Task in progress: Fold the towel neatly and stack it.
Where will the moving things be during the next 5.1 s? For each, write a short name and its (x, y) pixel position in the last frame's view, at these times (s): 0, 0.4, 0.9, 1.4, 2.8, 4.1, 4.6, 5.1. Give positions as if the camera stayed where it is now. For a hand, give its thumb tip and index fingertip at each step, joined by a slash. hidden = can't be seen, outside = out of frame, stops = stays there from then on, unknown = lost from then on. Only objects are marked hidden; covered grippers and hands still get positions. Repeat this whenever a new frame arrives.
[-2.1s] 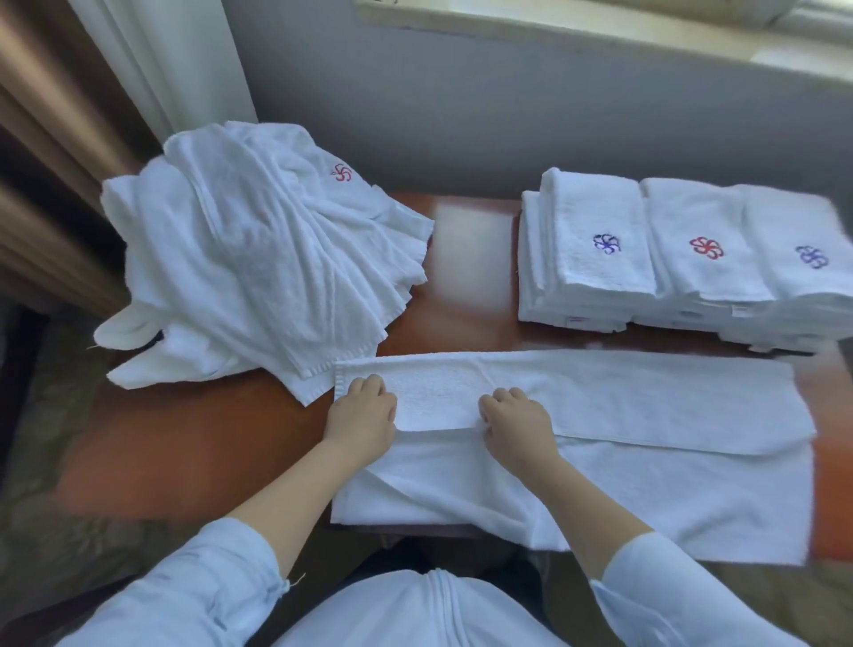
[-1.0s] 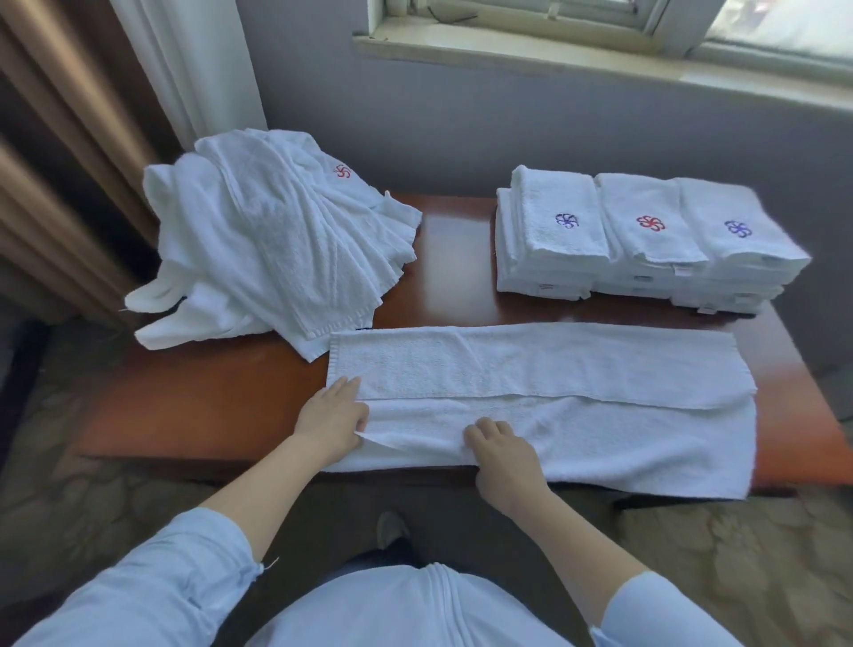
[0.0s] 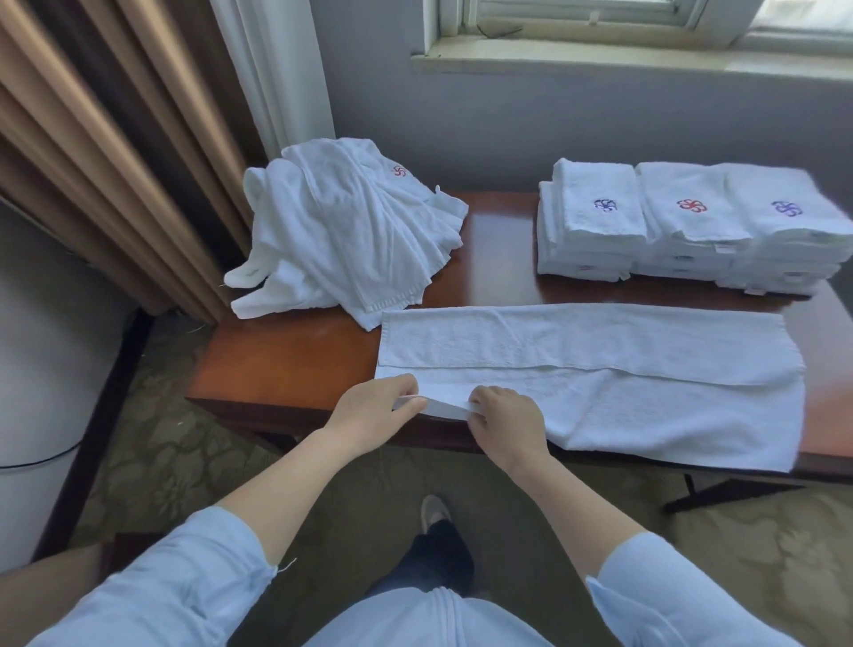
white towel with blue flower: (589, 378) (586, 358) (589, 342) (587, 337) (608, 335) (614, 332) (603, 334) (611, 349)
left hand: (422, 396)/(407, 406) (401, 355)/(394, 368) (409, 308)/(406, 318) (422, 310)/(438, 293) (688, 342)/(683, 343) (757, 359)/(771, 320) (727, 344)/(742, 342) (706, 375)/(719, 351)
right hand: (479, 408)/(478, 406) (556, 376)/(545, 369) (523, 345)/(520, 339) (529, 324)/(524, 307) (796, 375)/(778, 371) (835, 346)/(811, 346) (791, 361)/(764, 347) (759, 377)/(743, 361)

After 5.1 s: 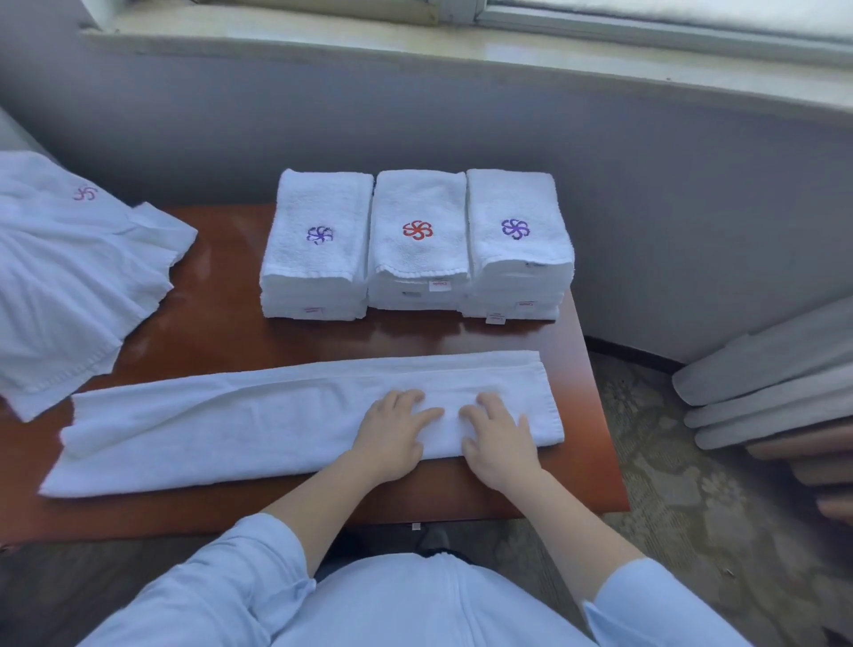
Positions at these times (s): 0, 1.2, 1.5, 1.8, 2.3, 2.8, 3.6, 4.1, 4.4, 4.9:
white towel with blue flower: (309, 420) (354, 426) (328, 426) (328, 429) (315, 428) (375, 424) (432, 416) (382, 427) (321, 428) (300, 430)
left hand: (417, 436)/(440, 402) (167, 436)/(160, 395) (148, 445)/(110, 385) (139, 415)/(129, 402) (154, 392)/(168, 363) (286, 356)/(298, 345) (363, 439)/(359, 387) (308, 455)/(307, 392) (242, 451)/(248, 389) (272, 412)/(289, 371)
right hand: (469, 433)/(463, 411) (227, 454)/(228, 408) (182, 473)/(201, 406) (187, 478)/(199, 407) (126, 430)/(173, 395) (330, 422)/(316, 400) (394, 439)/(392, 393) (337, 456)/(349, 396) (273, 460)/(291, 392) (321, 422)/(336, 382)

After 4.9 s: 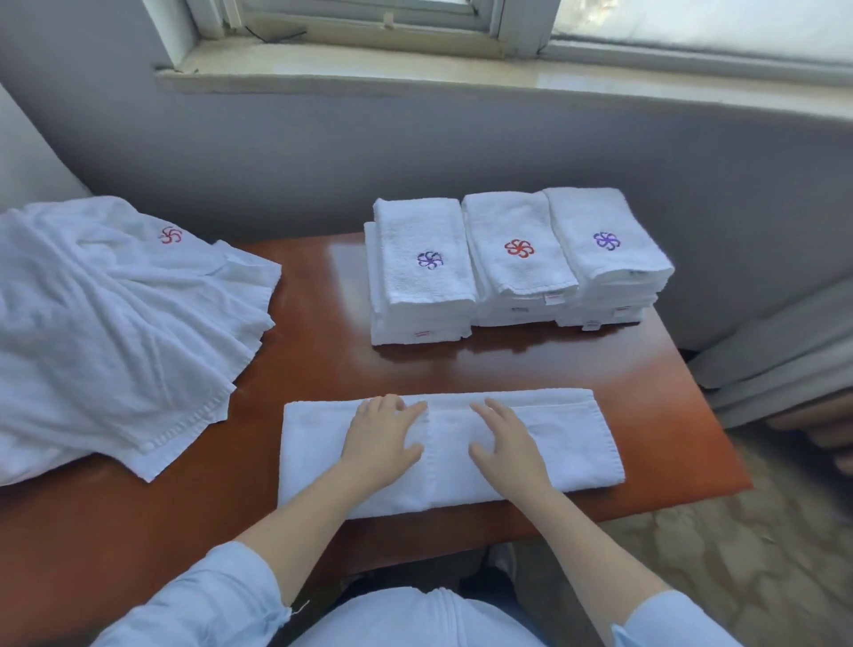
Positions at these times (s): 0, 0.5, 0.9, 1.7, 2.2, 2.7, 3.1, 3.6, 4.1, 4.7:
white towel with blue flower: (450, 451) (440, 453) (453, 450) (427, 456) (362, 454) (359, 459) (359, 458) (383, 466) (388, 472) (569, 367)
left hand: (421, 436)/(424, 395) (544, 444)/(553, 421) (566, 432)/(565, 419) (455, 407)/(464, 405) (296, 440)/(305, 432) (346, 488)/(350, 418) (341, 481)/(348, 410) (345, 461)/(346, 400) (354, 453)/(375, 401) (521, 356)/(551, 292)
right hand: (472, 440)/(474, 400) (582, 450)/(595, 411) (589, 430)/(586, 414) (519, 409)/(492, 390) (390, 436)/(371, 399) (374, 486)/(387, 419) (384, 508)/(387, 421) (434, 464)/(464, 424) (428, 473)/(449, 415) (620, 384)/(643, 318)

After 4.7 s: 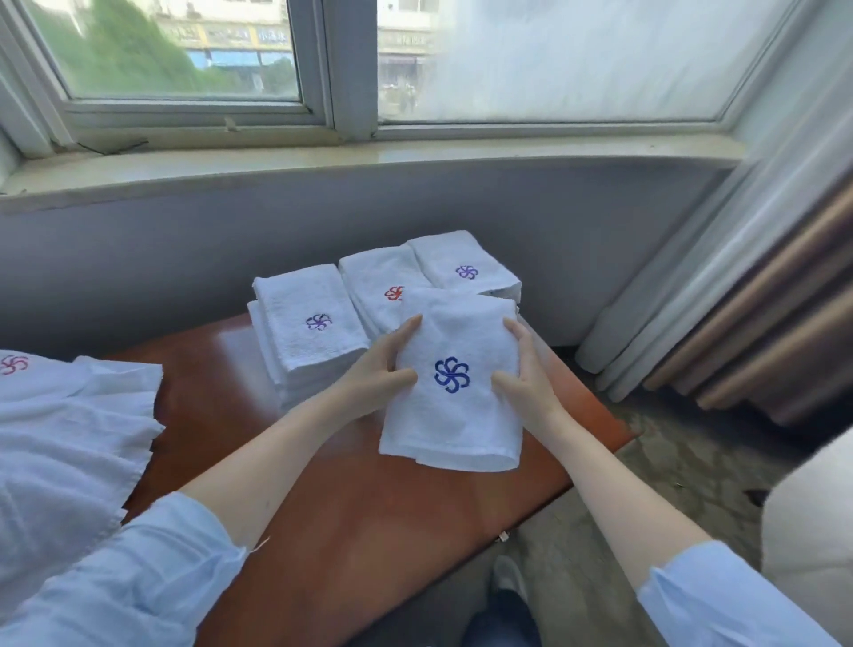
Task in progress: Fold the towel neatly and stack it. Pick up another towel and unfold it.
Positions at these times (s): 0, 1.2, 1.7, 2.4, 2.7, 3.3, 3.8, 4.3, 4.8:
white towel with blue flower: (453, 379) (483, 236) (461, 258) (463, 256) stops
left hand: (410, 380)/(423, 321) (465, 240)/(446, 207) (447, 267)/(430, 240) (477, 288)/(438, 259) (479, 298)/(443, 260) (470, 317)/(441, 295) (366, 467)/(317, 439) outside outside
right hand: (495, 380)/(498, 324) (517, 219)/(495, 184) (493, 249)/(470, 220) (506, 267)/(482, 241) (513, 281)/(491, 253) (491, 294)/(461, 271) (395, 417)/(343, 395) outside outside

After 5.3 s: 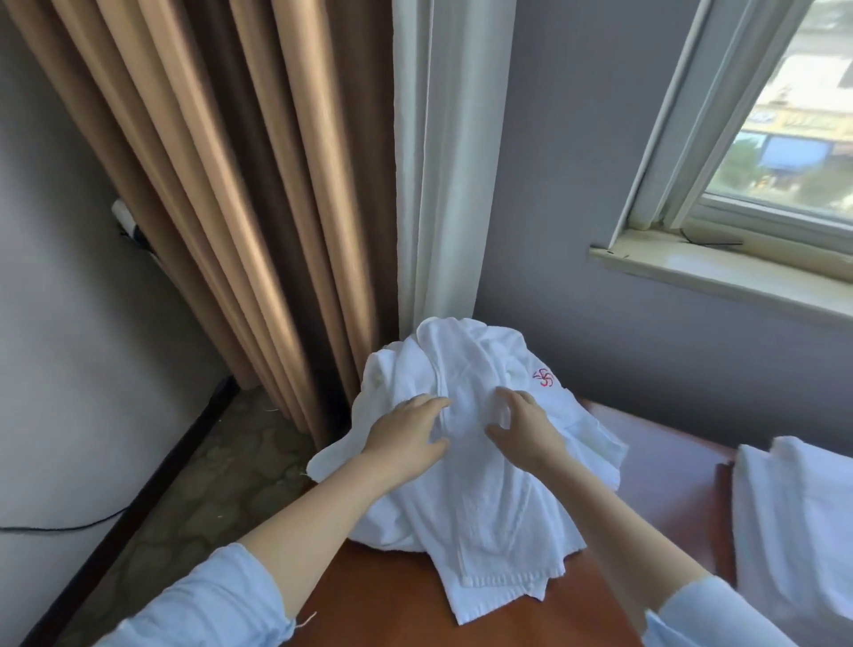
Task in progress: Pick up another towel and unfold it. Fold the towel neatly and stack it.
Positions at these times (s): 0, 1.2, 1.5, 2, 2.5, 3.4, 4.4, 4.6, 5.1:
white towel with red flower: (473, 454) (623, 536) outside outside outside outside outside outside outside
left hand: (446, 433)/(449, 392) (650, 466)/(622, 462) (793, 628)/(727, 601) outside outside outside outside outside outside
right hand: (491, 424)/(498, 388) (846, 574)/(813, 577) outside outside outside outside outside outside outside

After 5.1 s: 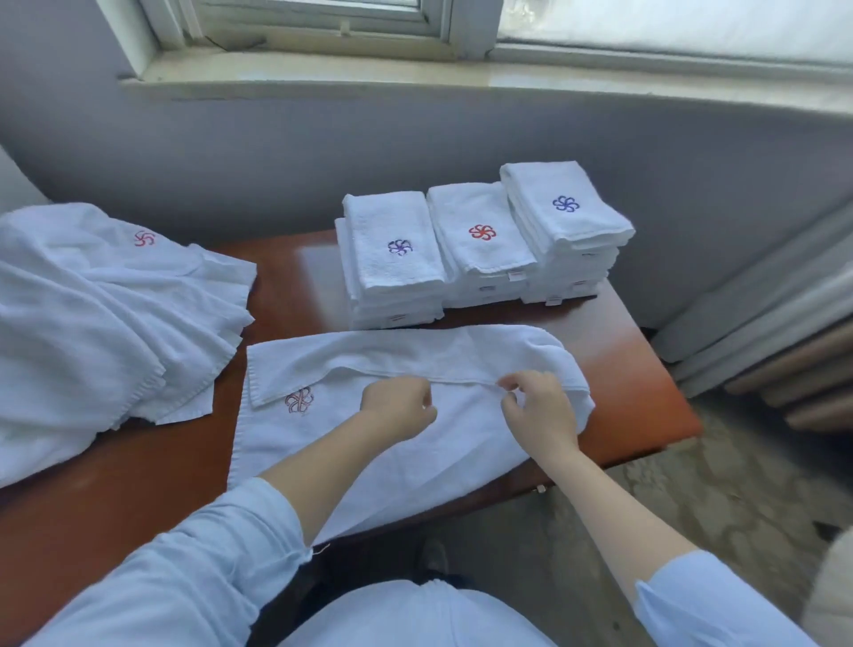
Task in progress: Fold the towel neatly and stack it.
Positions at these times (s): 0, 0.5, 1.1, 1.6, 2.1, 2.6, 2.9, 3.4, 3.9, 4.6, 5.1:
white towel with red flower: (400, 420) (433, 406) (424, 389) (462, 359) (475, 369) (500, 392) (508, 403) (493, 405) (495, 403) (536, 399) (518, 412)
left hand: (430, 402)/(424, 401) (553, 356)/(553, 328) (531, 379)/(547, 381) (554, 319)/(562, 321) (563, 364)/(561, 360) (581, 426)/(579, 423) (627, 410)/(604, 442) (572, 376)/(563, 351) (557, 347)/(554, 348) (601, 349)/(599, 356) (610, 403)/(609, 406)
right hand: (511, 394)/(499, 384) (576, 372)/(574, 349) (565, 392)/(544, 380) (667, 333)/(666, 329) (627, 340)/(607, 338) (612, 401)/(598, 398) (644, 445)/(647, 440) (617, 384)/(607, 364) (630, 360)/(619, 358) (681, 334)/(672, 337) (656, 408)/(660, 396)

